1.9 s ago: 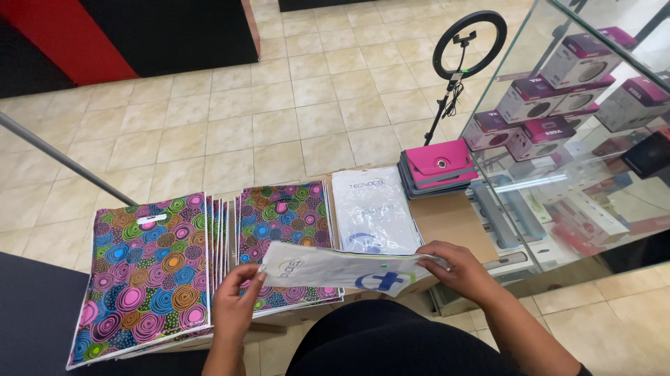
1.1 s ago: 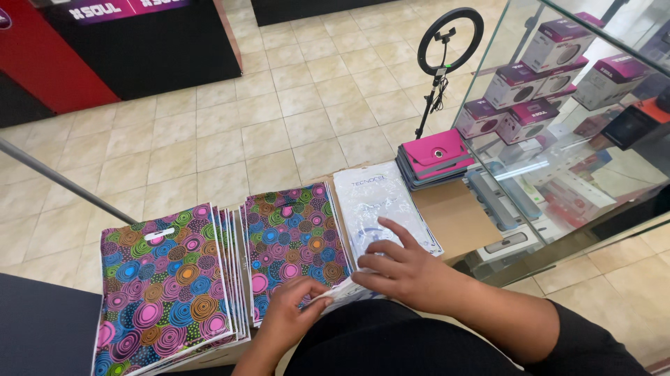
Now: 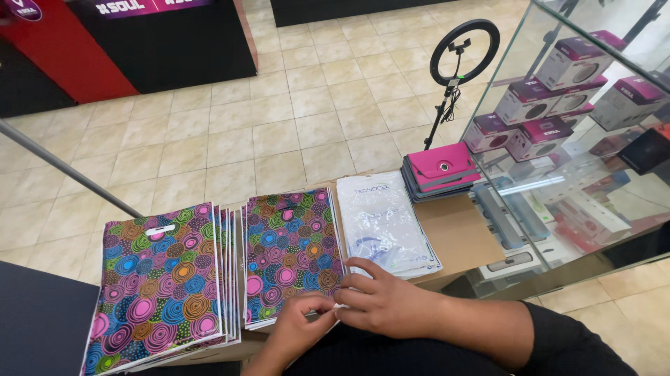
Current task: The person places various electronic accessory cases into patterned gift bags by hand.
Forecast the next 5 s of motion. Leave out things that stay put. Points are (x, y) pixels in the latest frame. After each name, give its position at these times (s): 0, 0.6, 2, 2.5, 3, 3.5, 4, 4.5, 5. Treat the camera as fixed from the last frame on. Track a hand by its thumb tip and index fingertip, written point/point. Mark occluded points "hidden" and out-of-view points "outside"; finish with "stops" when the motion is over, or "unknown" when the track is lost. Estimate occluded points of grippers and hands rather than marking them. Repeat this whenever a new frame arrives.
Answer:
white Tecnocel plastic pouch: (337, 310) (367, 295) hidden hidden (351, 301) (359, 314) (350, 291) (357, 297) (366, 295)
pink tablet case: (443, 165) (443, 165) (443, 165) (447, 179) (433, 171) (404, 249) (359, 307) hidden hidden
left hand: (340, 310)/(340, 312) (360, 274)/(356, 266) unknown
right hand: (342, 311)/(345, 311) (385, 295)/(393, 303) (449, 193)/(449, 195) (450, 189)/(463, 192) (458, 188)/(462, 176) (419, 249)/(403, 230) (382, 313)/(366, 289) (400, 281)/(392, 279) (401, 282)/(396, 278)

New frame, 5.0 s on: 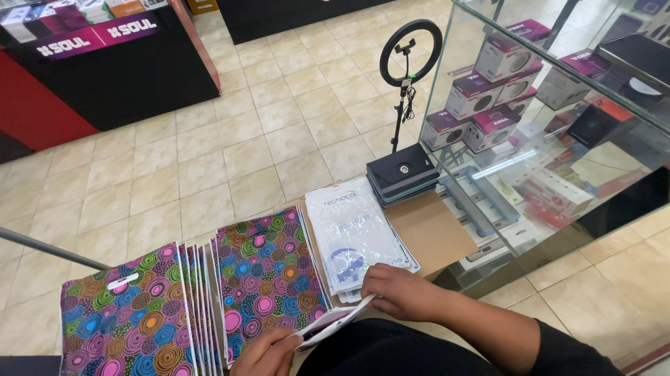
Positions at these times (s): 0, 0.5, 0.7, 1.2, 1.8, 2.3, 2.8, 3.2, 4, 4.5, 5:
white Tecnocel plastic pouch: (335, 321) (344, 312) (346, 309) (340, 312) (329, 324) (320, 326) (314, 338) (348, 311) (438, 210) (444, 198) (425, 212)
pink tablet case: hidden hidden hidden hidden hidden hidden hidden hidden (428, 248) (433, 234) (416, 243)
colorful patterned gift bag: (269, 280) (269, 280) (269, 280) (269, 280) (269, 280) (269, 280) (269, 280) (269, 280) (269, 280) (305, 251) (317, 267)
left hand: (289, 345)/(301, 339) (310, 336)/(315, 330) (314, 334)/(317, 329) (313, 330)/(318, 325) (316, 331)/(317, 306) (313, 327)/(307, 328) (325, 333)/(315, 339) (308, 333)/(307, 339) (320, 277)/(290, 266) (311, 287)/(310, 267) (359, 271)/(350, 269)
right hand: (370, 300)/(365, 297) (372, 294)/(369, 292) (372, 291)/(368, 288) (360, 298)/(357, 294) (340, 319)/(338, 311) (331, 319)/(330, 315) (322, 327)/(326, 324) (387, 297)/(395, 284) (430, 246)/(444, 238) (437, 233)/(450, 228) (422, 242)/(429, 234)

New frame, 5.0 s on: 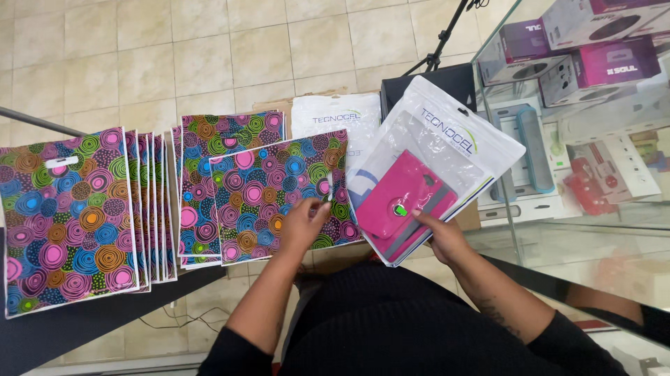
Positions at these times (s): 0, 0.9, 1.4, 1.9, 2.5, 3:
white Tecnocel plastic pouch: (431, 170) (464, 159) (442, 161) (419, 151) (265, 162) (230, 233)
pink tablet case: (404, 206) (423, 195) (405, 195) (397, 199) (312, 205) hidden
colorful patterned gift bag: (285, 196) (301, 202) (324, 216) (336, 232) (304, 257) (229, 267)
left hand: (331, 211)/(324, 204) (346, 204)/(345, 206) (359, 213)/(359, 214) (330, 213)/(337, 200) (249, 235)/(249, 219) (156, 277)/(166, 258)
right hand: (410, 209)/(426, 194) (432, 211)/(445, 196) (417, 213)/(418, 208) (410, 212)/(415, 183) (405, 238)/(364, 183) (325, 209)/(319, 215)

